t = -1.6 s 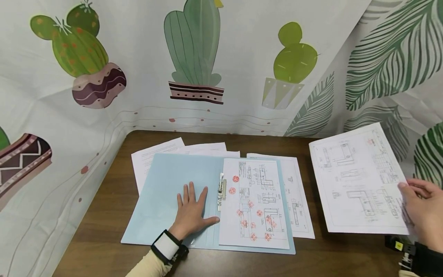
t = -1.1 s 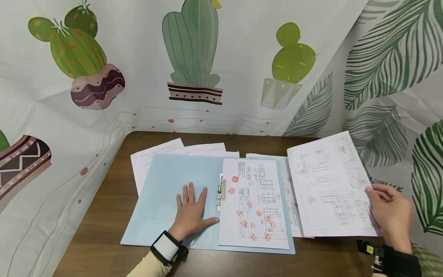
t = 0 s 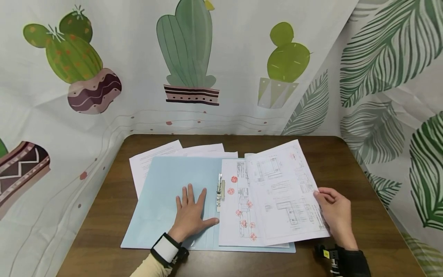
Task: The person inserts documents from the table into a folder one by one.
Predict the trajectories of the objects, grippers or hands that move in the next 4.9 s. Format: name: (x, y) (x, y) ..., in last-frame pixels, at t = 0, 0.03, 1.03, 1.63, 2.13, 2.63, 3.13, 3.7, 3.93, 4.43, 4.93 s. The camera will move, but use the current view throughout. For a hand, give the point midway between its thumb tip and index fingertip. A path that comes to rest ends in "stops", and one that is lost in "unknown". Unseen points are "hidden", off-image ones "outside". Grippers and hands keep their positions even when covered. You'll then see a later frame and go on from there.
technical drawing sheet: (284, 195) (283, 195) (259, 198) (253, 199) stops
right hand: (312, 191) (311, 191) (290, 191) (281, 198) (279, 202) stops

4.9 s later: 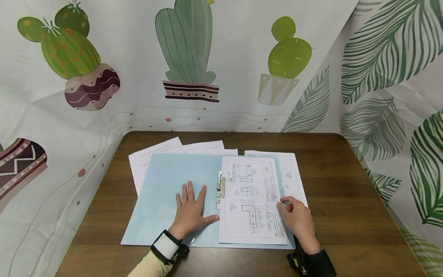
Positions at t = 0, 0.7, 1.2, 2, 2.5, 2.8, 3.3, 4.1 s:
right hand: (277, 202) (277, 202) (286, 195) (292, 191) (291, 190) (291, 190) (275, 198) (267, 210)

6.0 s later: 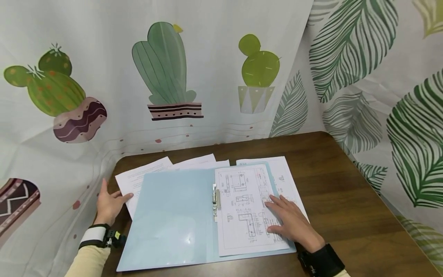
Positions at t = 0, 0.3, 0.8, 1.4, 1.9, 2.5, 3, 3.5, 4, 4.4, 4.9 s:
printed text sheet with red marks: (137, 179) (137, 180) (136, 180) (124, 183) (122, 165) (159, 161) (202, 183) (227, 202) (235, 208) (239, 210) (252, 202)
left hand: (115, 186) (121, 192) (119, 189) (99, 161) (87, 146) (118, 149) (163, 162) (190, 177) (200, 184) (203, 187) (203, 194)

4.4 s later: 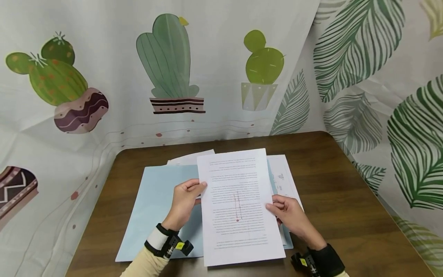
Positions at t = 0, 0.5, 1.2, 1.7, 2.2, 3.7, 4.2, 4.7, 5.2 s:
printed text sheet with red marks: (239, 206) (253, 198) (260, 199) (254, 201) (249, 202) stops
left hand: (204, 183) (203, 189) (202, 216) (202, 220) (202, 220) unknown
right hand: (262, 205) (274, 196) (280, 194) (274, 195) (270, 195) stops

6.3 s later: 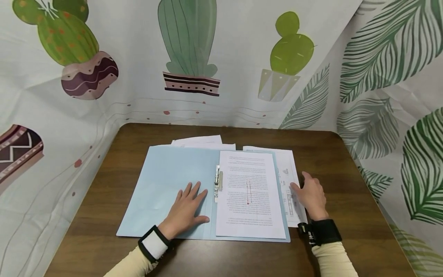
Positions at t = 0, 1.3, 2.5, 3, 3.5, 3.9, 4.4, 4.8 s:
technical drawing sheet with red corner stamp: (288, 177) (287, 176) (289, 185) (290, 183) (300, 175) (319, 167) (337, 162) (330, 163)
right hand: (295, 179) (287, 179) (294, 182) (296, 180) (317, 168) (346, 160) (374, 159) (365, 160)

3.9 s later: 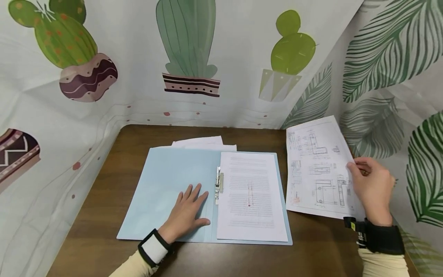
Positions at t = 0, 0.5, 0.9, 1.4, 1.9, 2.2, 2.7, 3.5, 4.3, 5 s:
technical drawing sheet with red corner stamp: (322, 169) (340, 164) (333, 164) (308, 171) (291, 177) (284, 181) (272, 187) (254, 194) stops
right hand: (350, 161) (378, 160) (369, 162) (337, 167) (316, 173) (308, 176) (294, 180) (279, 188) (274, 188) (274, 192)

